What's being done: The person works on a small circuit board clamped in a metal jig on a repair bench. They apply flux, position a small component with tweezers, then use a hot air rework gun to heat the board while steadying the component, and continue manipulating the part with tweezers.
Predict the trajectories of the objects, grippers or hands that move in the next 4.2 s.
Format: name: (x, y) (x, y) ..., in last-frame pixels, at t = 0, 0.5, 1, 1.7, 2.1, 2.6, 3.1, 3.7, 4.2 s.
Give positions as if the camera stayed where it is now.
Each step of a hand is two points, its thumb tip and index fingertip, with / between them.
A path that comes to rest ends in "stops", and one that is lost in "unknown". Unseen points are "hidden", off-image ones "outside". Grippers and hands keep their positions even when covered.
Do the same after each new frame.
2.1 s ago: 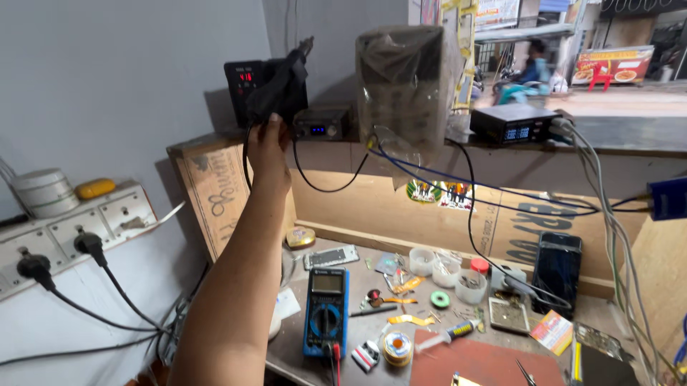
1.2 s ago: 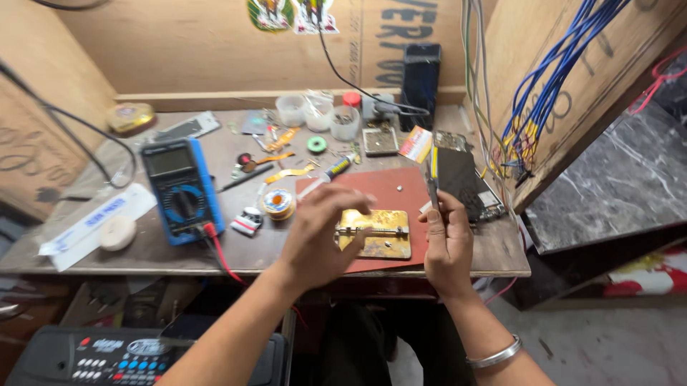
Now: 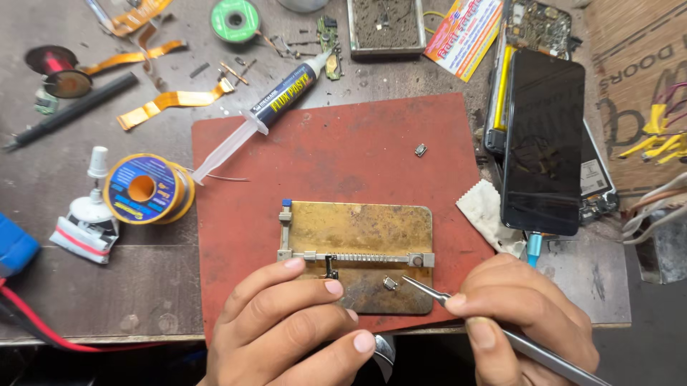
metal tweezers: (505, 335) (477, 327) (459, 325) (469, 322) (463, 325) (459, 323) (445, 327) (443, 326) (453, 324)
right hand: (475, 306)/(468, 292) (455, 302)/(447, 292) (434, 303)/(430, 293) (450, 305)/(445, 294) (441, 304)/(436, 294) (433, 311)/(435, 299) (424, 323)/(431, 310) (420, 324)/(429, 311) (429, 312)/(431, 300)

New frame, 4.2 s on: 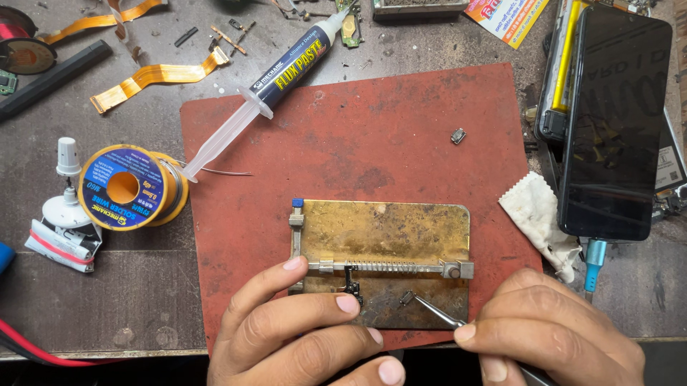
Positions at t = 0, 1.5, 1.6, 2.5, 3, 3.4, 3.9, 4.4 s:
metal tweezers: (497, 351) outside outside outside outside outside outside outside
small black circuit board: (351, 287) (342, 351) (336, 352) (335, 335) stops
left hand: (385, 367)/(399, 362) outside outside (333, 372)/(290, 359) (336, 371)/(297, 350) (338, 372)/(308, 351) stops
right hand: (467, 332)/(471, 321) (500, 368)/(496, 354) (496, 361)/(493, 349) (419, 373)/(434, 375) (399, 356)/(403, 376) (399, 356)/(399, 378) stops

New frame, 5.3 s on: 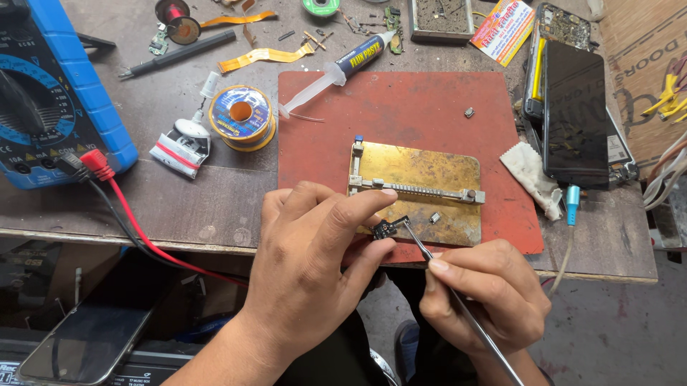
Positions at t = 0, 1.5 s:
metal tweezers: (464, 308) (480, 306)
left hand: (389, 246)/(388, 192) (389, 243)/(400, 200)

